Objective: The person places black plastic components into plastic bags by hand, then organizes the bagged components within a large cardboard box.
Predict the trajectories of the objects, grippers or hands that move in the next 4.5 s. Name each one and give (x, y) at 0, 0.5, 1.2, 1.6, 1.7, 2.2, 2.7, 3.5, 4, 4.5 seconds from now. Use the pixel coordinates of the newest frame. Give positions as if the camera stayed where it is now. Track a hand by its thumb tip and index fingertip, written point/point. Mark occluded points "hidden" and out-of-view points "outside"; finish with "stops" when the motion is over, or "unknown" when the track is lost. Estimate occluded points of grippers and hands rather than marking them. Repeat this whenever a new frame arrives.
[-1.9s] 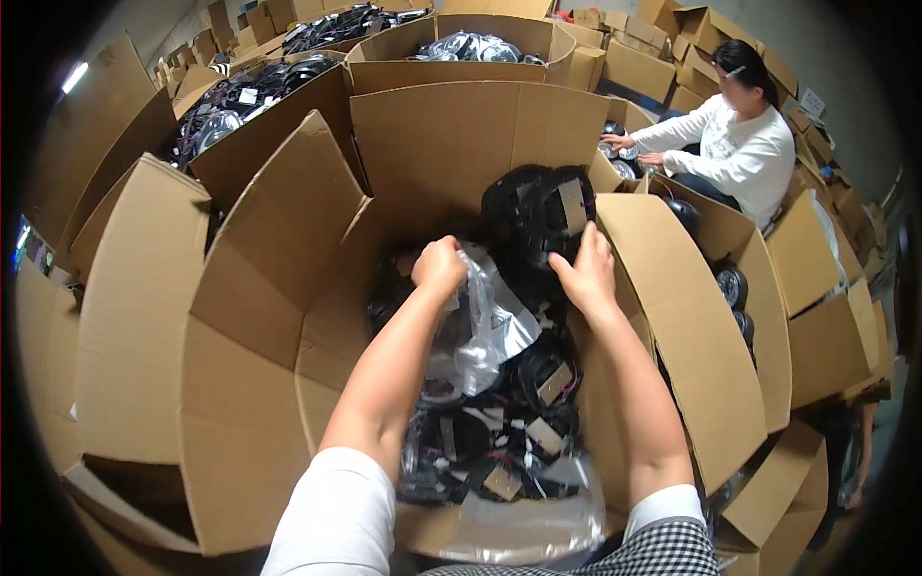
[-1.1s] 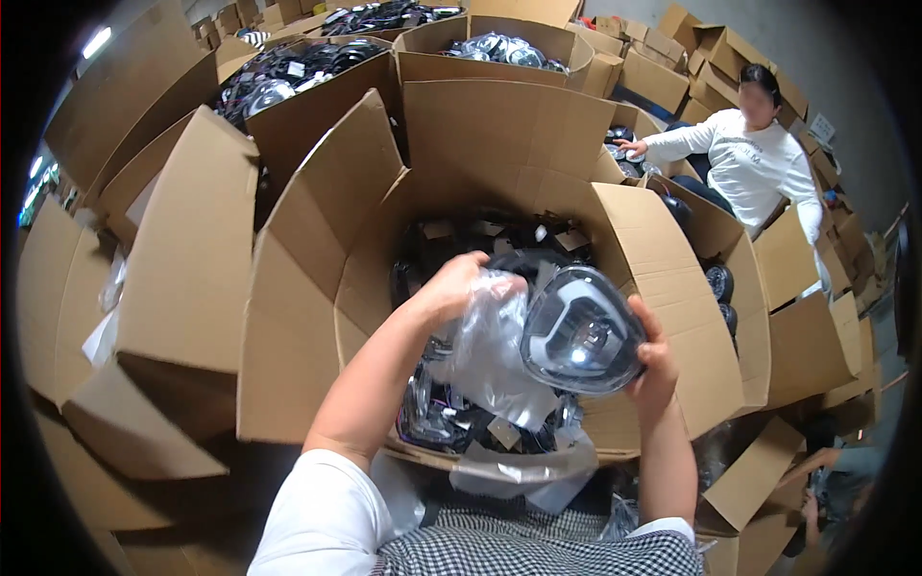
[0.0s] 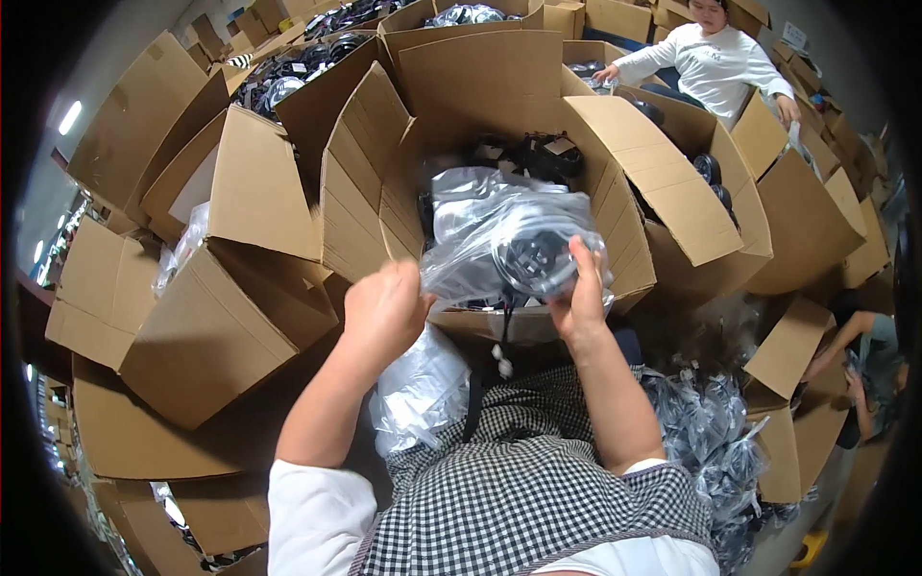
black plastic lamp component with clear lens: (539, 255) (513, 210) (658, 365) (692, 411) (692, 411) hidden hidden hidden hidden hidden
clear plastic bag: (497, 238) (508, 209) (484, 337) (692, 401) (692, 401) hidden hidden hidden hidden hidden
black plastic lamp component with clear lens: (549, 156) (549, 156) (549, 156) (549, 156) (549, 156) (549, 156) (549, 156) (549, 156) (552, 214) (551, 360)
clear plastic bag: (527, 521) (527, 521) (516, 335) (508, 263) (524, 247) (544, 268) (513, 302) (524, 343) (545, 318) (442, 322)
left hand: (443, 301)/(422, 288) (453, 207)/(459, 193) (445, 177)/(419, 200) (507, 214)/(502, 241) (526, 218)/(521, 236) (541, 227)/(542, 249) (531, 284)/(532, 293) (472, 285)/(470, 276) (523, 233)/(519, 240) (446, 254)/(410, 247)
right hand: (571, 243)/(577, 240) (562, 190)/(554, 156) (679, 205)/(664, 169) (753, 365)/(754, 344) (741, 362)/(750, 340) (559, 267)/(573, 238) (537, 314)/(549, 310) (574, 283)/(581, 234) (555, 244)/(554, 197) (577, 360)/(563, 305)

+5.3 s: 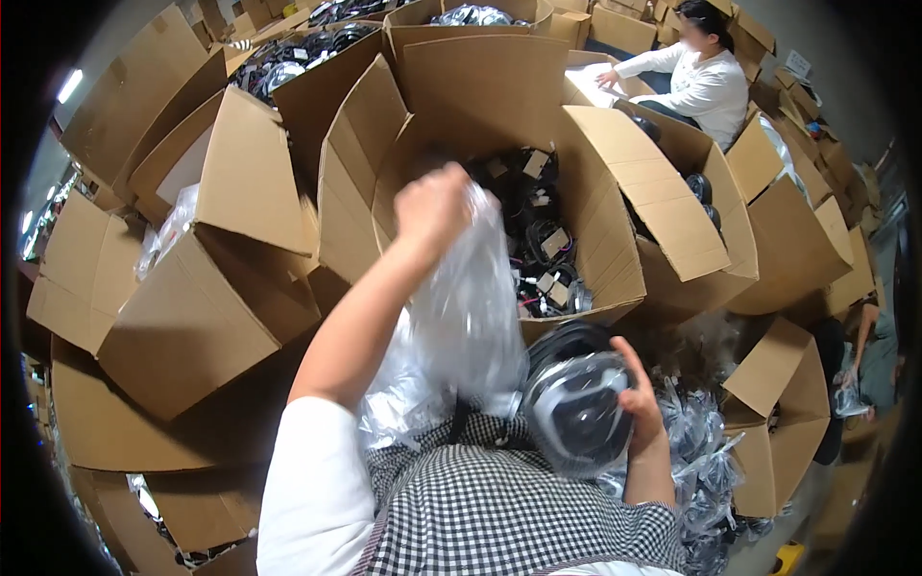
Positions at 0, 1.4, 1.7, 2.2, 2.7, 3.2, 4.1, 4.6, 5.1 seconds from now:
black plastic lamp component with clear lens: (579, 403) (556, 274) (521, 287) (565, 274) (623, 414) (666, 468) hidden hidden hidden
clear plastic bag: (468, 310) (558, 248) (515, 287) (584, 289) (635, 418) (669, 468) hidden hidden hidden
black plastic lamp component with clear lens: hidden hidden hidden hidden hidden hidden (517, 262) (517, 262) (413, 503)
clear plastic bag: hidden hidden hidden hidden hidden (463, 281) (474, 348) (519, 321) (363, 486)
left hand: (482, 209)/(461, 202) (471, 310)/(467, 300) (442, 292)/(447, 280) (613, 250)/(638, 270) (543, 290)/(542, 301) (433, 273)/(435, 279) (376, 341)/(405, 352) (413, 246)/(417, 232) (344, 455)/(333, 445)
right hand: (626, 401)/(613, 339) (604, 257)/(630, 262) (580, 312)/(597, 260) (671, 360)/(674, 311) (793, 442)/(793, 417) (716, 463)/(739, 454) (549, 323)/(557, 329) (574, 317)/(548, 311) (398, 488)/(393, 481)

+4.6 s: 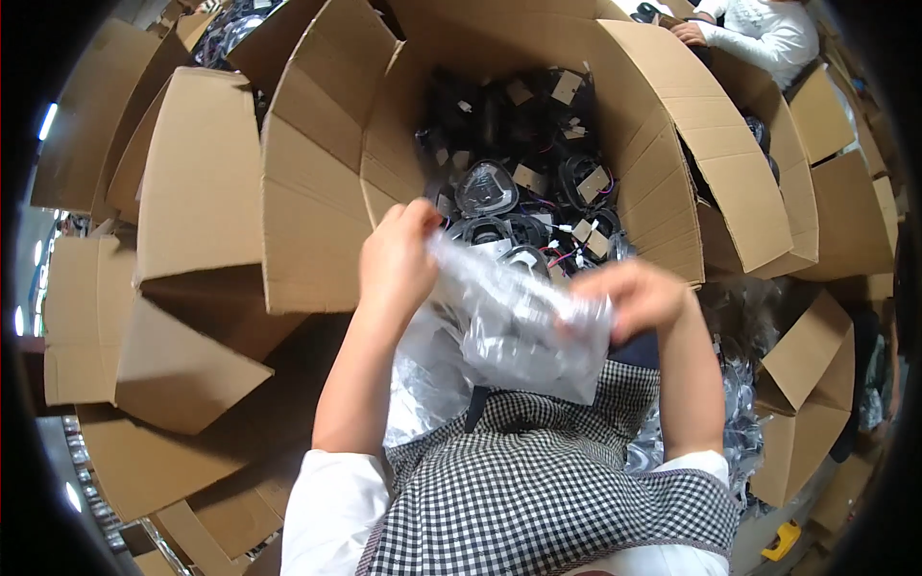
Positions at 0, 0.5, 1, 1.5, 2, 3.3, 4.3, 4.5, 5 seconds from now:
black plastic lamp component with clear lens: (524, 264) (413, 501) (300, 472) (452, 531) (411, 554) hidden (552, 350) (674, 337) hidden
clear plastic bag: (521, 320) (364, 485) (321, 523) (328, 527) (375, 488) (580, 482) (556, 342) (677, 333) hidden
left hand: (416, 244)/(420, 230) (345, 453)/(334, 443) (283, 492)/(279, 478) (264, 493)/(265, 490) (322, 488)/(315, 475) (306, 455)/(301, 436) (313, 373)/(324, 372) (343, 318)/(349, 323) (435, 255)/(439, 266)
right hand: (577, 317)/(551, 310) (399, 486)/(394, 479) (353, 516)/(323, 498) (452, 508)/(419, 495) (404, 533)/(353, 513) (406, 407)/(355, 362) (693, 267)/(670, 234) (750, 347)/(754, 328) (738, 358)/(756, 339)

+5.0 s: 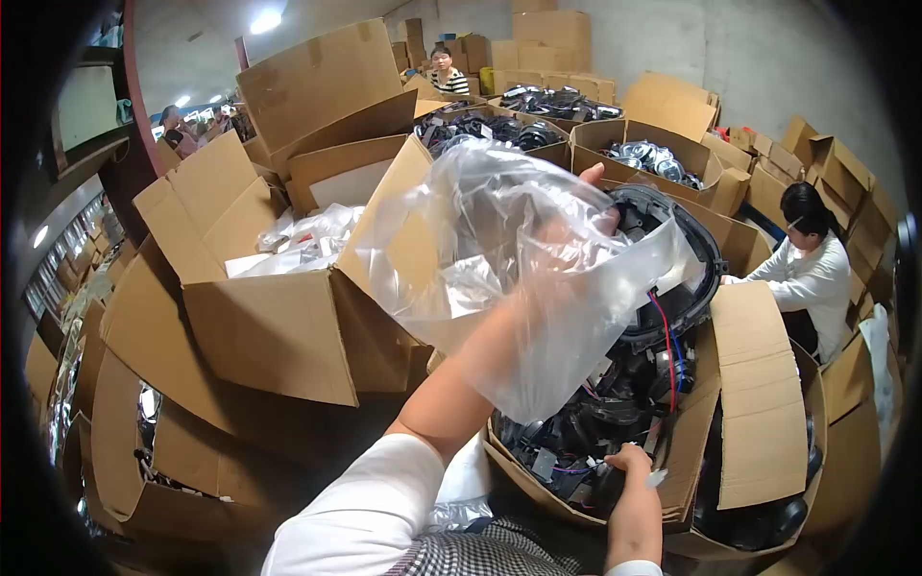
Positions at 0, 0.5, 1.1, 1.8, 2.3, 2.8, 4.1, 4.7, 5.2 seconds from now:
black plastic lamp component with clear lens: hidden hidden hidden (391, 416) (273, 440) (432, 520) (378, 386) (454, 372) (682, 419)
clear plastic bag: (519, 266) (430, 295) (462, 334) (373, 514) (305, 512) (329, 534) (368, 388) (475, 366) (688, 426)
left hand: (433, 257)/(437, 268) (441, 339)/(448, 336) (389, 279)/(395, 266) (326, 478)/(329, 453) (264, 445)/(245, 432) (332, 485)/(320, 470) (283, 451)/(280, 441) (498, 378)/(536, 356) (489, 311)/(491, 320)
right hand: (736, 356)/(754, 337) (471, 363)/(490, 348) (528, 353)/(503, 322) (407, 423)/(402, 383) (349, 470)/(311, 467) (431, 489)/(394, 462) (424, 451)/(387, 406) (605, 413)/(582, 358) (803, 498)/(810, 465)

